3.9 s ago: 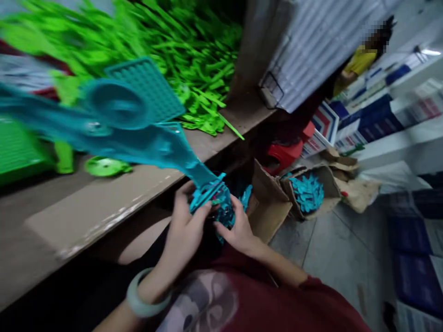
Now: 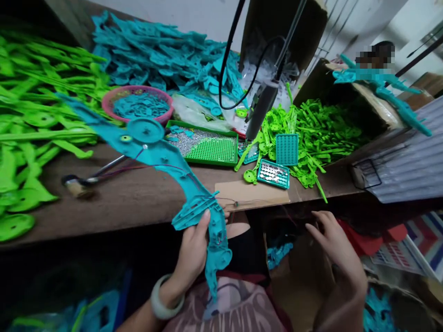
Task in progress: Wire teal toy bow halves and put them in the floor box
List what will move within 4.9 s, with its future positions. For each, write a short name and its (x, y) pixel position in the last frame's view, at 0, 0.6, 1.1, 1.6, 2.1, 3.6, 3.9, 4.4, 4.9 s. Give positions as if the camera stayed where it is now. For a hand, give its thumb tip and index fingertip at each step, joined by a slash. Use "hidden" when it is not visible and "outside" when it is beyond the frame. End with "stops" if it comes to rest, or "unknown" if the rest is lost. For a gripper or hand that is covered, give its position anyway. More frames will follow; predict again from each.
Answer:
teal toy bow half: (192, 189) (232, 207) (184, 193) (183, 195) (185, 197) (196, 206) (193, 207) (198, 208) (200, 207)
left hand: (211, 210)/(220, 210) (243, 222)/(247, 221) (215, 214)/(221, 203) (214, 215)/(217, 202) (188, 243)/(211, 219) (210, 227)/(201, 222) (209, 221)/(200, 217) (213, 227)/(213, 220) (217, 227)/(215, 218)
right hand: (311, 219)/(310, 213) (212, 162)/(200, 163) unknown

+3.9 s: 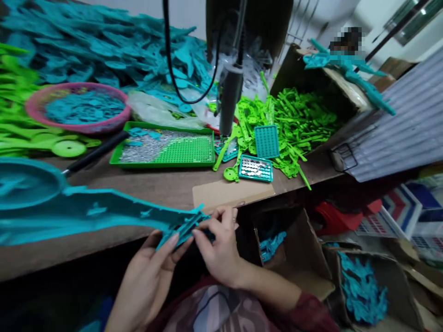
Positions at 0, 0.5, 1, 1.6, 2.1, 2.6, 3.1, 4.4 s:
teal toy bow half: (163, 219) (173, 217) (176, 216) (181, 211) (190, 207) (195, 211) (199, 212) (210, 192)
left hand: (182, 232)/(174, 227) (190, 237)/(192, 227) (196, 235)/(195, 225) (199, 231)/(200, 224) (202, 233)/(204, 227) (205, 241)/(208, 235) (212, 236)/(213, 230) (218, 226)/(216, 210)
right hand: (198, 231)/(197, 232) (207, 235)/(205, 239) (208, 236)/(205, 239) (207, 235)/(203, 238) (203, 229)/(202, 225) (206, 235)/(201, 235) (218, 221)/(219, 223) (213, 200)/(214, 203)

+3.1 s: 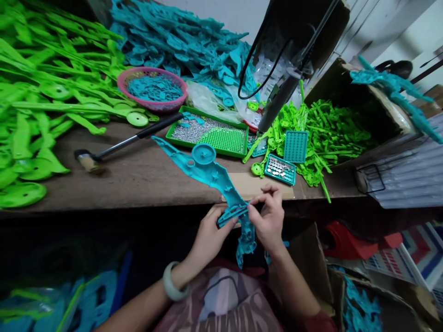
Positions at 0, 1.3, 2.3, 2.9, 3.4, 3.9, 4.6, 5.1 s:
teal toy bow half: (230, 194) (242, 179) (229, 185) (210, 199) (221, 161) (220, 156) (222, 158) (229, 162)
left hand: (237, 218)/(237, 214) (243, 211)/(242, 197) (236, 207)/(230, 198) (249, 229)/(247, 231) (252, 210)/(241, 202) (250, 203)/(242, 191) (246, 212)/(244, 199) (244, 225)/(245, 194)
right hand: (248, 205)/(248, 207) (247, 185)/(246, 188) (328, 181)/(327, 187) (282, 176)/(284, 178) (285, 172)/(284, 174) (288, 170)/(286, 172) (280, 179)/(280, 181) (250, 214)/(246, 217)

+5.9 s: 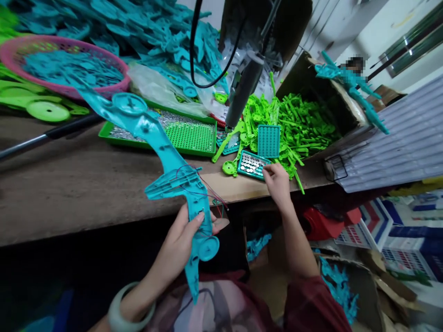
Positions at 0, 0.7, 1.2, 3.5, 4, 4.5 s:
teal toy bow half: (173, 163) (187, 165) (204, 174) (268, 248) (268, 248) hidden
teal toy bow half: hidden hidden hidden hidden (347, 276) (326, 226)
left hand: (206, 212)/(207, 209) (215, 229)/(215, 206) (218, 248)/(220, 214) unknown
right hand: (263, 174)/(259, 174) (232, 204)/(230, 205) (219, 230)/(223, 231) unknown

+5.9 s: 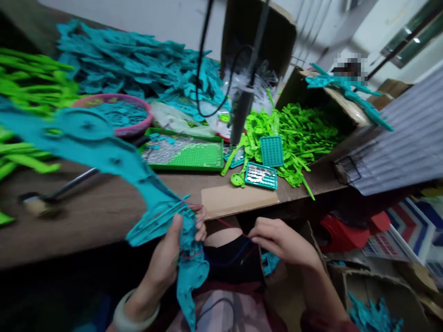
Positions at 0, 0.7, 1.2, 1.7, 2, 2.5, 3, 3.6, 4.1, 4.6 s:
teal toy bow half: (154, 192) (111, 200) (125, 214) (51, 240) (94, 232) (100, 237) (174, 222) (144, 238) (159, 234) (162, 237)
left hand: (183, 212)/(201, 214) (151, 217)/(170, 213) (161, 230)/(175, 225) (159, 234)/(154, 231) (178, 230)/(171, 225) (189, 226)/(176, 227) (200, 240)/(208, 235) (195, 244)/(204, 241) (163, 284)/(202, 231) (166, 260)/(186, 244)
right hand: (255, 244)/(250, 247) (312, 239)/(304, 228) (169, 164)/(180, 167) (182, 227)/(183, 231) (181, 235)/(184, 225) (208, 237)/(198, 238) (214, 244)/(215, 251) (232, 233)/(229, 241) (217, 253)/(215, 260) (213, 258)/(210, 266)

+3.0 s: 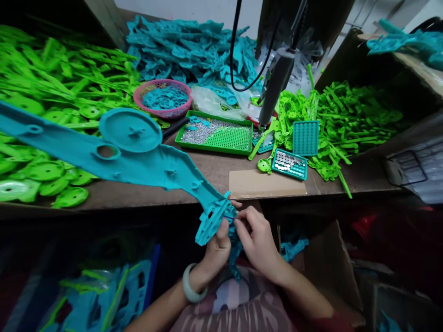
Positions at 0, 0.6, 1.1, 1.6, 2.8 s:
teal toy bow half: (206, 194) (182, 202) (194, 201) (196, 204) (207, 200)
left hand: (227, 213)/(233, 211) (222, 216)/(229, 215) (196, 242)/(228, 206) (198, 223)/(214, 214) (207, 220)/(213, 215)
right hand: (239, 219)/(240, 226) (256, 213)/(252, 220) (242, 228)/(240, 234) (238, 231)/(235, 238) (235, 228)/(232, 231)

